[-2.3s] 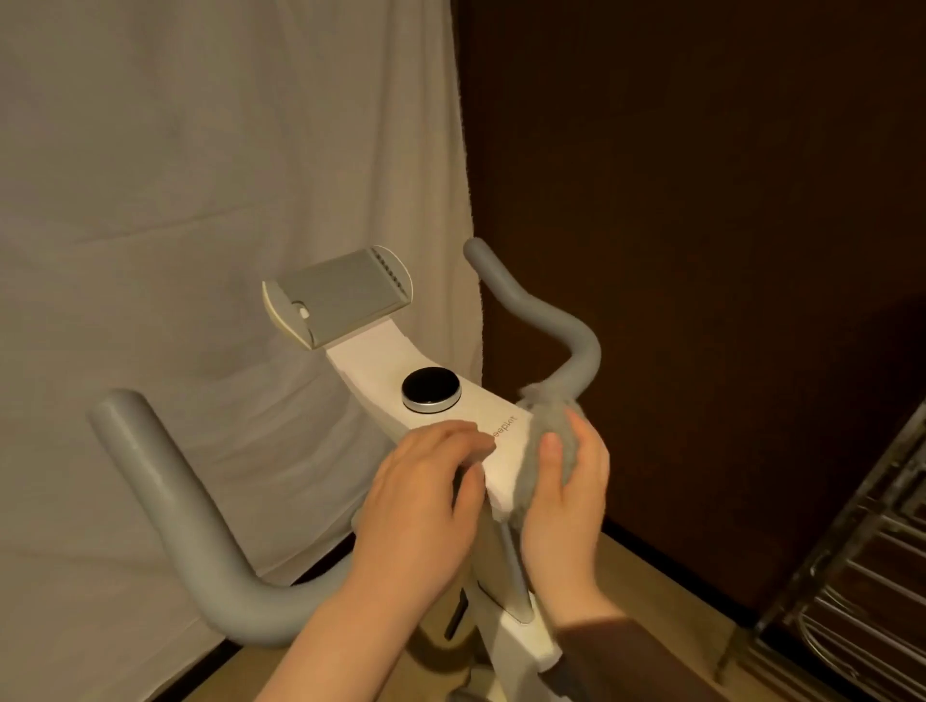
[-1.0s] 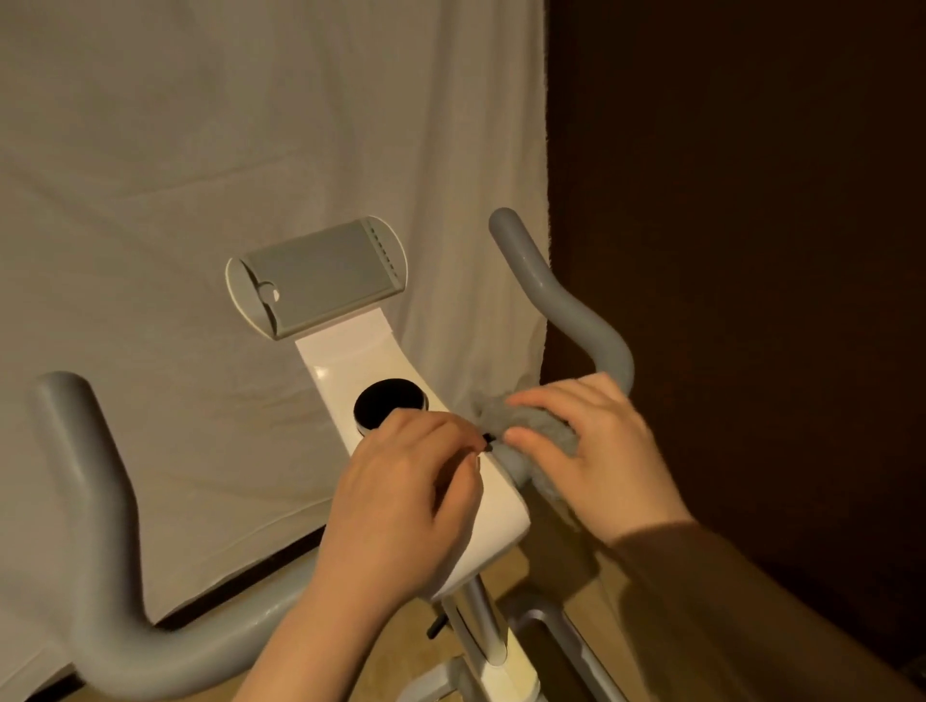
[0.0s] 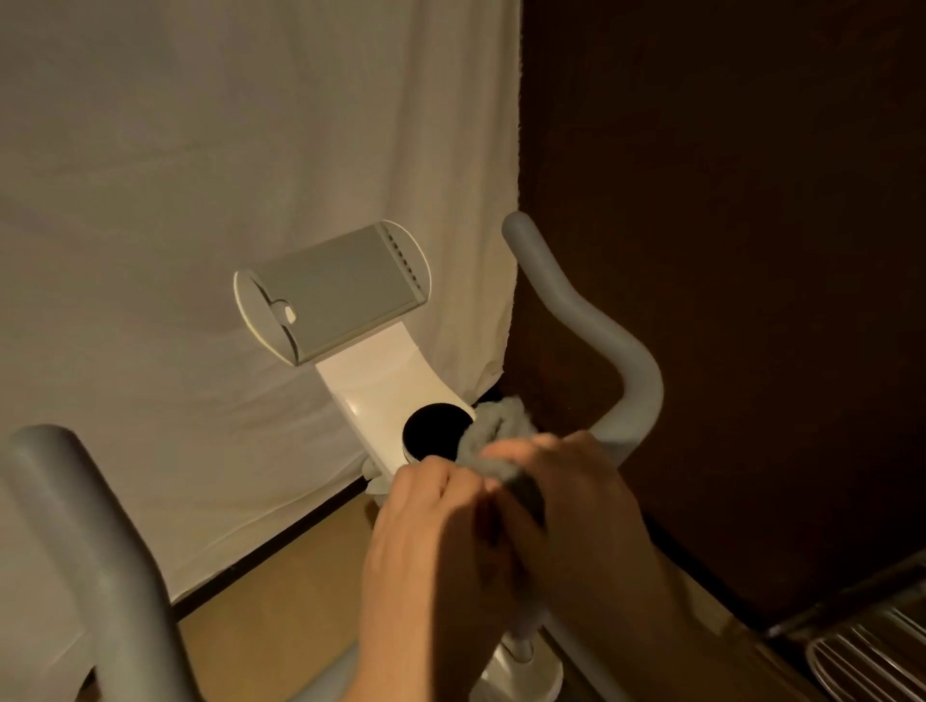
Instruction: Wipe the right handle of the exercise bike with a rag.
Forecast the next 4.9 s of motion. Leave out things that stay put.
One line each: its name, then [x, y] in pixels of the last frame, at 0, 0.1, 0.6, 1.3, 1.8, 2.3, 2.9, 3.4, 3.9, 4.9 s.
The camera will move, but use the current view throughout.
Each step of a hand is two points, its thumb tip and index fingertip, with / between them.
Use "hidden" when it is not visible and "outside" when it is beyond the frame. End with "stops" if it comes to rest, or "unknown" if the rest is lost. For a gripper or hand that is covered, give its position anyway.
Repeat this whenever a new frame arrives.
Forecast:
gray rag: [499, 444] [500, 440] [384, 398] [385, 383] [502, 432] [495, 475] [529, 533] [575, 450] [600, 421] [593, 433]
left hand: [515, 533]/[502, 526] [513, 526]/[499, 534] [439, 484]/[405, 442] [435, 475]/[398, 417] [433, 482]/[423, 415] [437, 527]/[449, 479] [433, 532]/[458, 505] [551, 473]/[554, 450] [543, 458]/[560, 466] [533, 466]/[555, 457]
right hand: [493, 473]/[491, 460] [500, 457]/[496, 445] [377, 424]/[366, 403] [387, 396]/[375, 378] [486, 446]/[476, 418] [498, 500]/[485, 468] [524, 563]/[521, 513] [577, 456]/[574, 421] [603, 433]/[597, 399] [600, 440]/[589, 408]

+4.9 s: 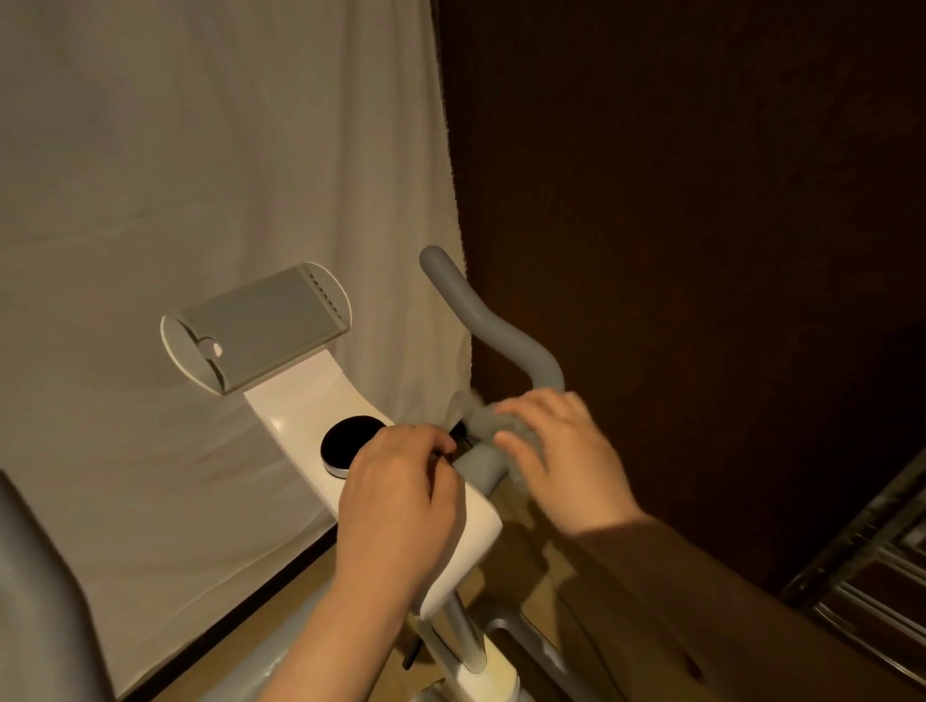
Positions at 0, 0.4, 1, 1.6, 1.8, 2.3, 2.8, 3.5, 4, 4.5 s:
gray rag: [492, 427] [471, 453] [476, 444] [515, 404] [484, 433] [479, 443] [476, 446] [510, 419] [536, 418] [512, 426]
left hand: [438, 461]/[457, 451] [439, 460]/[459, 461] [439, 459]/[457, 464] [440, 459]/[458, 456] [441, 460]/[458, 461] [439, 461]/[457, 463] [440, 460]/[456, 467] [457, 466]/[462, 466] stops
right hand: [496, 432]/[489, 406] [465, 450]/[456, 425] [468, 447]/[460, 424] [508, 414]/[504, 384] [489, 433]/[474, 411] [480, 447]/[465, 425] [466, 451]/[458, 429] [501, 437]/[498, 408] [526, 426]/[520, 396] [499, 433]/[494, 410]

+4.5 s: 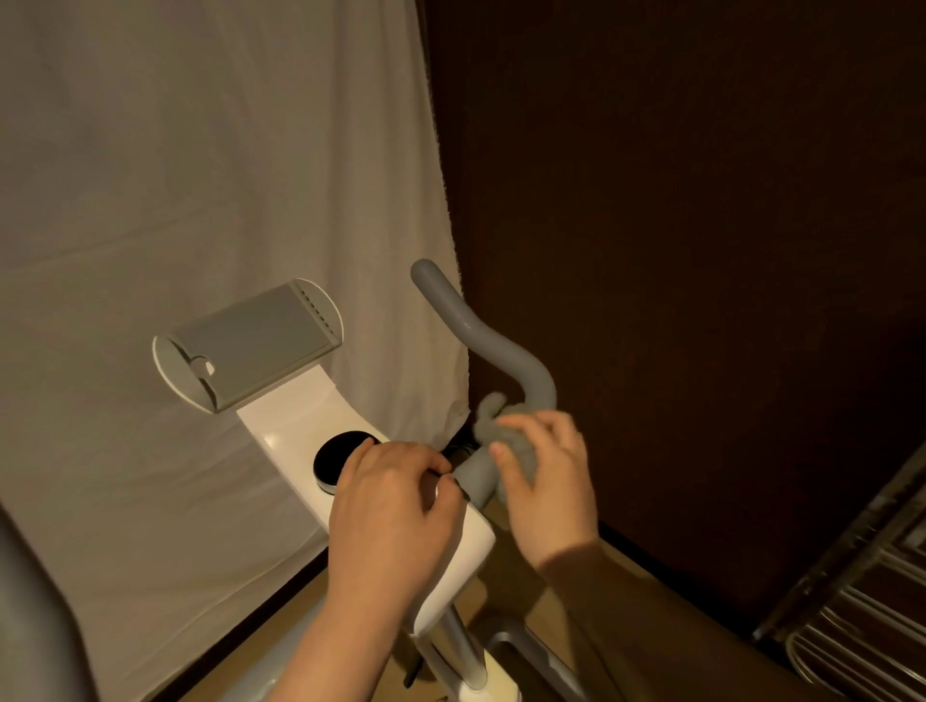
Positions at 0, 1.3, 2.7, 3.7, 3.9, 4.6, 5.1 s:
gray rag: [503, 437] [559, 397] [517, 450] [514, 457] [516, 453] [511, 460] [516, 442]
left hand: [449, 479]/[456, 479] [517, 420]/[519, 413] [473, 451]/[495, 435] [477, 441]/[487, 443] [476, 435]/[483, 440] [474, 436]/[487, 437] [471, 435]/[491, 427]
right hand: [490, 445]/[485, 422] [557, 394]/[569, 375] [507, 438]/[536, 430] [503, 437]/[509, 449] [503, 429]/[511, 443] [516, 417]/[511, 434] [526, 402]/[547, 402]

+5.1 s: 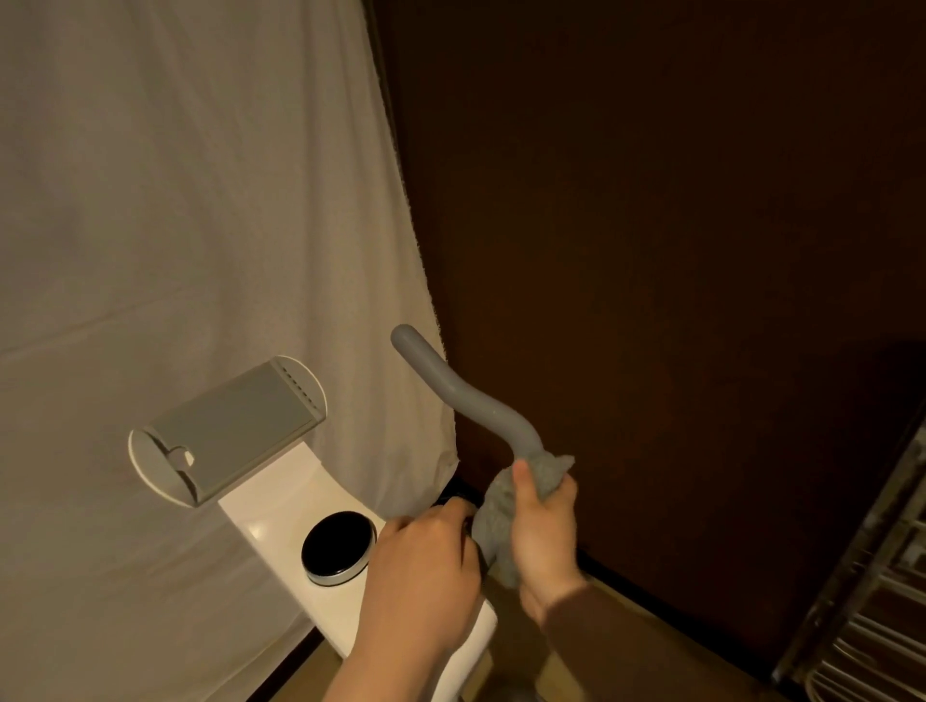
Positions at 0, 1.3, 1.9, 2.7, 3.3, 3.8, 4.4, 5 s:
gray rag: [509, 507] [500, 525] [505, 512] [518, 469] [507, 455] [486, 450] [492, 447] [509, 457]
left hand: [464, 508]/[482, 496] [466, 508]/[478, 508] [466, 510]/[481, 509] [499, 483]/[512, 482] [497, 485]/[498, 493] stops
right hand: [515, 464]/[536, 461] [485, 477]/[493, 488] [505, 471]/[532, 468] [497, 453]/[528, 406] [497, 444]/[502, 396] [472, 407]/[463, 373] [481, 420]/[478, 381] [507, 415]/[517, 411]

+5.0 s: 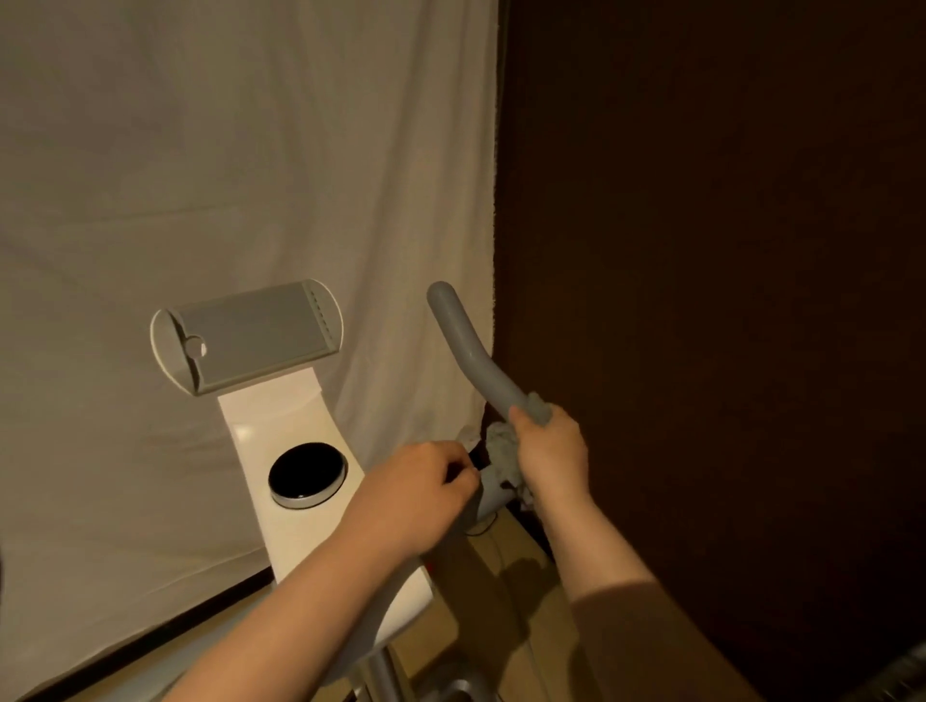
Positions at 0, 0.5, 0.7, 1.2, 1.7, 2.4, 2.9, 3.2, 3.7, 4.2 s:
gray rag: [509, 446] [507, 470] [494, 470] [508, 439] [518, 431] [494, 379] [503, 387] [483, 367] [485, 373] [452, 340]
left hand: [477, 465]/[482, 472] [460, 469]/[468, 492] [465, 463]/[471, 482] [466, 478]/[469, 484] [484, 490]/[485, 474] [511, 480]/[511, 456] [509, 480]/[514, 455] [508, 479]/[512, 454] [507, 478]/[498, 461] [507, 476]/[499, 461]
right hand: [518, 402]/[533, 402] [496, 441]/[551, 416] [509, 421]/[555, 409] [506, 405]/[526, 394] [487, 424]/[520, 387] [466, 381]/[486, 347] [478, 399]/[506, 368] [459, 373]/[489, 353] [462, 370]/[496, 352] [438, 338]/[471, 321]

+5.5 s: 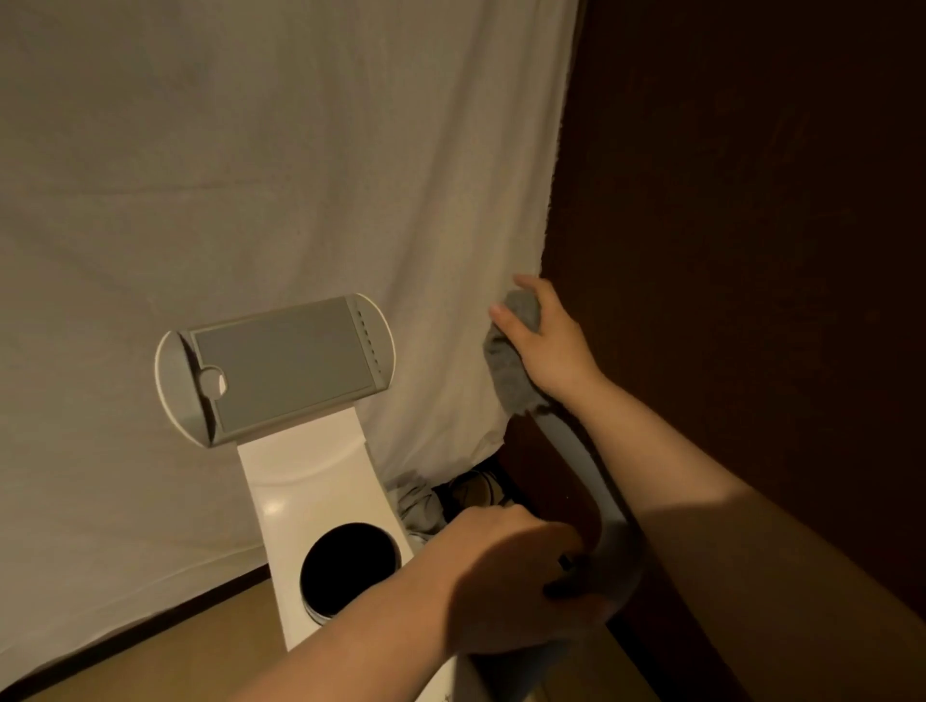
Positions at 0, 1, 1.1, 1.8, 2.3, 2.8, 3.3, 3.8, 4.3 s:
gray rag: [512, 352] [513, 348] [509, 349] [521, 376] [554, 436] [569, 461] [579, 461] [524, 387] [530, 359]
right hand: [490, 304]/[507, 277] [484, 312]/[505, 285] [481, 312]/[502, 283] [499, 327]/[524, 310] [518, 394]/[547, 383] [524, 421]/[567, 395] [529, 418]/[552, 379] [507, 343]/[533, 308] [489, 313]/[508, 295]

